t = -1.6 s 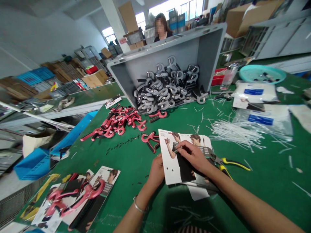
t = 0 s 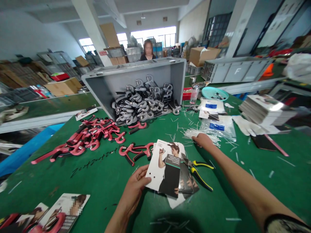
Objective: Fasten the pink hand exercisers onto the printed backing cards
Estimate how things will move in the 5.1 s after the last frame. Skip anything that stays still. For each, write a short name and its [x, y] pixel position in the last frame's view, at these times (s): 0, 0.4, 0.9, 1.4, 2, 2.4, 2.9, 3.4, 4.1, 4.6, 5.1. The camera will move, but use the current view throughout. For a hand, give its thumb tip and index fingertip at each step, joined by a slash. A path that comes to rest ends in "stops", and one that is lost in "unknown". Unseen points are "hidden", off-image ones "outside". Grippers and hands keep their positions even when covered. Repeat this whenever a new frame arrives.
printed backing card: [165, 168] [161, 174] [163, 170] [161, 182] [169, 189] [169, 192] [165, 195] [162, 198] [161, 206] [165, 174] [164, 170]
pink hand exerciser: [144, 151] [144, 151] [144, 151] [144, 151] [144, 151] [144, 151] [144, 151] [144, 151] [144, 151] [140, 148] [152, 127]
white zip tie: [193, 138] [187, 142] [165, 154] [145, 160] [157, 159] [157, 165] [154, 166] [151, 171] [144, 176] hidden hidden
left hand: [152, 177]/[152, 166] [142, 176]/[144, 170] [145, 167]/[149, 164] [141, 165]/[145, 161] [146, 182]/[145, 185] [140, 185]/[144, 184] [147, 182]/[151, 184] [147, 186]/[149, 182] [140, 179]/[139, 176] [152, 191]/[151, 181] [148, 184]/[146, 178]
right hand: [192, 138]/[195, 142] [185, 136]/[187, 139] [159, 157]/[158, 155] [145, 162]/[144, 162] [150, 162]/[153, 162] [149, 166]/[153, 165] [151, 169]/[151, 169] [149, 176]/[149, 174] [148, 187]/[146, 189] [138, 147]/[138, 143] [152, 127]/[152, 126]

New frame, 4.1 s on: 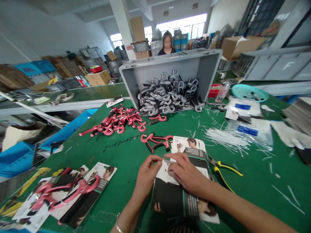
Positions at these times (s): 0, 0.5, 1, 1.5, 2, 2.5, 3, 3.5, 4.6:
printed backing card: [181, 192] [184, 166] [183, 162] [185, 163] [185, 163] [185, 163] [185, 163] [185, 163] [184, 161]
pink hand exerciser: [163, 141] [160, 138] [175, 120] [184, 159] [184, 161] [184, 158] [184, 159] [184, 159] [180, 158]
left hand: [164, 163]/[163, 162] [173, 177]/[170, 169] [169, 170]/[166, 165] [174, 158]/[174, 152] [183, 152]/[186, 150] [182, 152]/[186, 153] [182, 154]/[186, 153] [183, 155]/[186, 155] [177, 173]/[175, 171]
right hand: [172, 172]/[169, 173] [159, 136]/[159, 133] [176, 119]/[176, 118] [194, 165]/[194, 164] [186, 162]/[184, 163] [186, 157]/[183, 159] [184, 160]/[180, 160] [184, 157]/[182, 159] [184, 175]/[184, 176]

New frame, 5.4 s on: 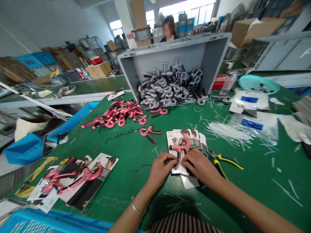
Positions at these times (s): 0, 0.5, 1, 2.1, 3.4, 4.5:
printed backing card: [182, 153] [181, 154] [182, 154] [185, 149] [182, 153] [157, 132]
pink hand exerciser: [180, 150] [180, 150] [181, 149] [181, 146] [182, 151] [155, 132]
yellow-handled cutting pliers: [220, 162] [220, 162] [220, 162] [216, 158] [200, 152] [183, 148]
left hand: [176, 161]/[177, 161] [176, 162]/[177, 161] [174, 158]/[176, 160] [165, 153]/[166, 148] [176, 152]/[173, 145] [157, 140]/[155, 139]
right hand: [182, 162]/[183, 164] [181, 162]/[182, 164] [178, 159]/[177, 159] [206, 162]/[206, 150] [206, 154]/[193, 141] [183, 154]/[182, 144]

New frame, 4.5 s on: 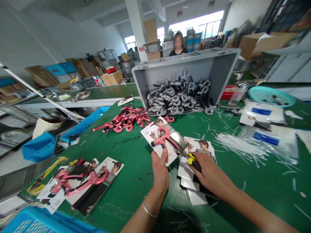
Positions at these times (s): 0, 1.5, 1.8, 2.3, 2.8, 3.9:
printed backing card: [164, 140] [98, 173] stops
pink hand exerciser: [163, 140] [94, 171] stops
yellow-handled cutting pliers: [192, 160] [246, 200] stops
white zip tie: hidden hidden hidden [233, 155] [222, 183] [217, 170]
left hand: [165, 149]/[162, 147] [160, 158]/[159, 155] [188, 162]/[183, 153] [184, 162]/[182, 154] [218, 182]/[229, 177] [185, 158]/[183, 154]
right hand: [191, 166]/[190, 155] [234, 156]/[231, 155] [227, 149]/[226, 149] [234, 157]/[233, 159] [225, 186]/[228, 187] [215, 169]/[213, 171]

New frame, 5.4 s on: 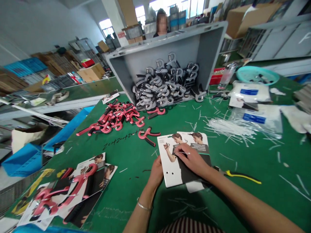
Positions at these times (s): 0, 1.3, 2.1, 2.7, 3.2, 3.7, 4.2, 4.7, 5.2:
printed backing card: [177, 160] [184, 165] [177, 162] [171, 143] [173, 142] [173, 141] [177, 142] [182, 150] [199, 159]
white zip tie: [182, 153] [185, 150] [180, 151] [176, 143] [176, 140] [176, 140] [179, 143] [193, 141] hidden
left hand: [173, 162]/[169, 151] [180, 171]/[184, 164] unknown
right hand: [177, 152]/[175, 154] [182, 152]/[181, 151] [181, 150]/[180, 150] [176, 144]/[174, 145] [180, 143]/[174, 142] [179, 144]/[174, 142] [179, 144]/[177, 144] [202, 144]/[200, 145] [213, 132]/[214, 133]

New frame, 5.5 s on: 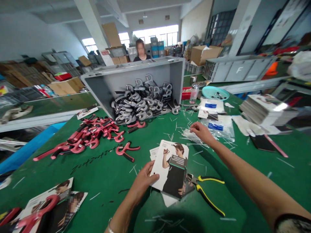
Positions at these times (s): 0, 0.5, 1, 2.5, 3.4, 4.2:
printed backing card: [171, 168] [163, 178] [159, 183] [164, 190] [159, 193] [150, 172]
white zip tie: [190, 131] [184, 139] [161, 165] [153, 165] [149, 174] [128, 171]
left hand: [162, 175]/[160, 162] [146, 169]/[148, 165] [149, 162]/[152, 167] [140, 188]/[145, 187] [134, 175]/[139, 171] [134, 180]/[133, 175]
right hand: [191, 130]/[190, 130] [183, 139]/[182, 140] [155, 165]/[153, 166] [149, 167]/[151, 168] [147, 181]/[147, 176] [163, 162]/[159, 156]

